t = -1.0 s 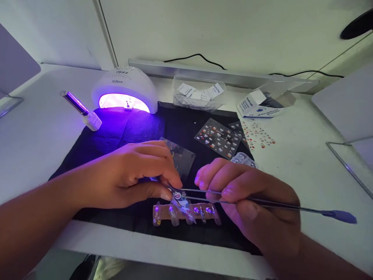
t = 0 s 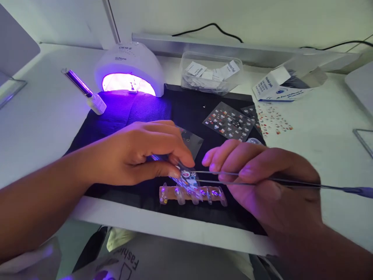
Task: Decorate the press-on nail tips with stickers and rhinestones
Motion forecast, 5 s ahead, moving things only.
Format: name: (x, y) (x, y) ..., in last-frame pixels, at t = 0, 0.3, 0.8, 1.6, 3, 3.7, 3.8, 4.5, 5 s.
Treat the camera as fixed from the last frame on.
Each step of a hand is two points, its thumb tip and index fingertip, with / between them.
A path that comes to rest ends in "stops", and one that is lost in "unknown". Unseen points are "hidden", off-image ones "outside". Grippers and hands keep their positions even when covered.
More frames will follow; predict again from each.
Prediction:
clear sheet of colorful cartoon stickers: (185, 180) (185, 169) (196, 165) (205, 152) (237, 121) (226, 133) (224, 134) (224, 139) (218, 143)
left hand: (185, 175)/(193, 176) (188, 166)/(200, 161) (193, 169)/(203, 146) (186, 152)/(205, 135) (200, 164)/(211, 142) (197, 161)/(216, 152) (195, 161)/(215, 155) (201, 172)/(208, 159) (199, 168)/(203, 162)
right hand: (259, 188)/(244, 183) (248, 229)/(224, 228) (275, 213)/(250, 214) (280, 210)/(257, 211) (300, 190)/(295, 192) (269, 196)/(274, 200) (266, 195)/(275, 201) (277, 192)/(277, 207) unknown

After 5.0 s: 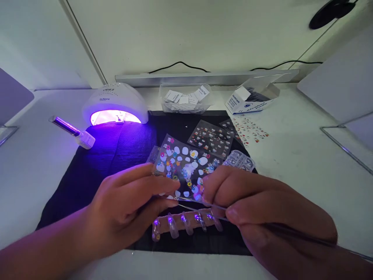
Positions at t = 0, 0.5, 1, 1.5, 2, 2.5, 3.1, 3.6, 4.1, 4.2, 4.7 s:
long metal tweezers with spatula end: (278, 230) (274, 237) (275, 237) (274, 231) (269, 215) (266, 210) (245, 196) (229, 204) (177, 170) (176, 168) (169, 163)
clear sheet of colorful cartoon stickers: (186, 170) (187, 171) (186, 175) (185, 175) (185, 171) (184, 169) (168, 161) (162, 162) stops
small red and white sticker: hidden hidden hidden hidden hidden hidden (171, 208) (159, 226) (151, 226) (151, 225) (151, 223)
left hand: (176, 195)/(179, 188) (169, 191)/(179, 191) (168, 194)/(180, 194) (169, 194)/(180, 195) (172, 191)/(181, 187) (172, 199)/(183, 182) (153, 167)/(161, 158) (131, 217)/(137, 205) (148, 238)/(156, 212) (148, 234)/(155, 214) (150, 231)/(153, 215)

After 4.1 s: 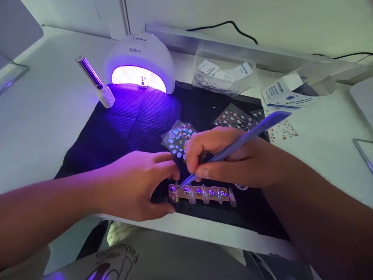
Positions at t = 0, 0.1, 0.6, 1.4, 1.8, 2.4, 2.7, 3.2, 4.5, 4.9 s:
long metal tweezers with spatula end: (233, 148) (230, 145) (218, 139) (214, 136) (213, 136) (212, 136) (212, 136) (227, 134) (318, 178) (322, 179)
left hand: (169, 202)/(178, 183) (169, 199)/(177, 185) (171, 197)/(176, 185) (170, 198)/(176, 184) (170, 198)/(175, 185) (171, 197)/(174, 187) (171, 197)/(173, 188) (171, 197)/(180, 184) (168, 182)/(182, 201) (172, 185)/(184, 201)
right hand: (194, 170)/(200, 178) (192, 169)/(199, 176) (187, 165)/(190, 170) (184, 161)/(185, 168) (184, 162)/(185, 168) (183, 162)/(190, 166) (183, 163)/(189, 167) (194, 161)/(197, 164) (298, 183)/(284, 174) (304, 180)/(282, 173)

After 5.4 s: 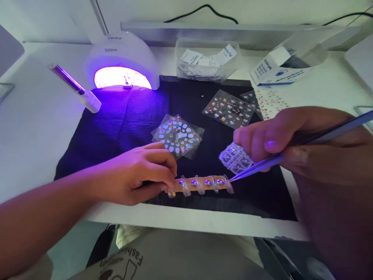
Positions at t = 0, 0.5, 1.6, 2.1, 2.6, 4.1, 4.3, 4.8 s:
long metal tweezers with spatula end: (306, 144) (321, 143) (285, 149) (322, 119) (298, 132) hidden hidden hidden
clear sheet of colorful cartoon stickers: (177, 136) (177, 136) (177, 136) (179, 136) (182, 138) (220, 115) (213, 119) (217, 129)
left hand: (167, 181)/(176, 192) (161, 178)/(174, 195) (159, 131)/(162, 126) (180, 151)/(174, 118) (178, 150)/(179, 130) (193, 140)/(190, 66) (197, 151)/(206, 112) (199, 158)/(208, 127)
right hand: (289, 152)/(271, 147) (289, 157)/(274, 153) (245, 163)/(245, 160) (299, 126)/(271, 127) (258, 139)/(252, 142) unknown

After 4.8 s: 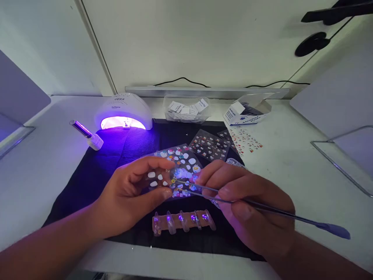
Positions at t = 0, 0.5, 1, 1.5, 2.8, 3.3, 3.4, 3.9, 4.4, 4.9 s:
long metal tweezers with spatula end: (262, 208) (264, 209) (252, 212) (245, 203) (251, 213) (251, 213) (251, 212) (245, 208) (245, 208) (242, 203)
clear sheet of colorful cartoon stickers: (177, 173) (176, 173) (175, 173) (176, 178) (179, 191) stops
left hand: (172, 193)/(174, 169) (171, 189)/(180, 171) (170, 188)/(177, 170) (168, 191)/(178, 173) (170, 195)/(179, 193) (170, 194)/(178, 194) (170, 195)/(178, 195) (171, 197)/(178, 197) (170, 195)/(178, 194) (171, 193)/(178, 191)
right hand: (233, 204)/(217, 200) (233, 205)/(219, 203) (222, 207)/(211, 212) (224, 200)/(212, 203) (219, 212)/(216, 221) (218, 215)/(214, 225) (219, 212)/(212, 220) (223, 208)/(211, 208) (218, 206)/(207, 210) (218, 203)/(209, 205)

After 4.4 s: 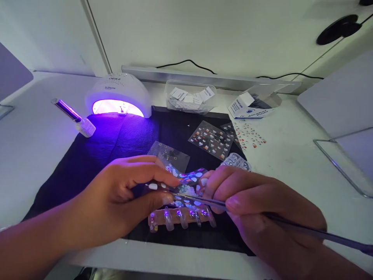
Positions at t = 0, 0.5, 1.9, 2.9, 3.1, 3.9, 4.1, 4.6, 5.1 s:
long metal tweezers with spatula end: (274, 218) (269, 211) (262, 211) (263, 179) (269, 178) (251, 183) (240, 183) (222, 183) (219, 187)
clear sheet of colorful cartoon stickers: (182, 189) (181, 187) (179, 187) (174, 164) (176, 169) (162, 157) (162, 163) stops
small yellow sticker: hidden hidden hidden (191, 188) (197, 190) (184, 207) (180, 209) (172, 217) (168, 224)
left hand: (172, 192)/(182, 191) (173, 190)/(182, 188) (174, 192)/(180, 186) (168, 177)/(173, 162) (168, 189)/(173, 171) (150, 154)/(151, 134) (153, 175)/(156, 163) (165, 224)/(154, 214) (162, 219)/(157, 219)
right hand: (231, 209)/(224, 217) (232, 206)/(226, 211) (225, 206)/(213, 208) (248, 171)/(238, 173) (255, 171)/(246, 173) (230, 181)/(221, 186) (217, 183)/(211, 187) (197, 192)/(200, 193) (191, 198)/(195, 199)

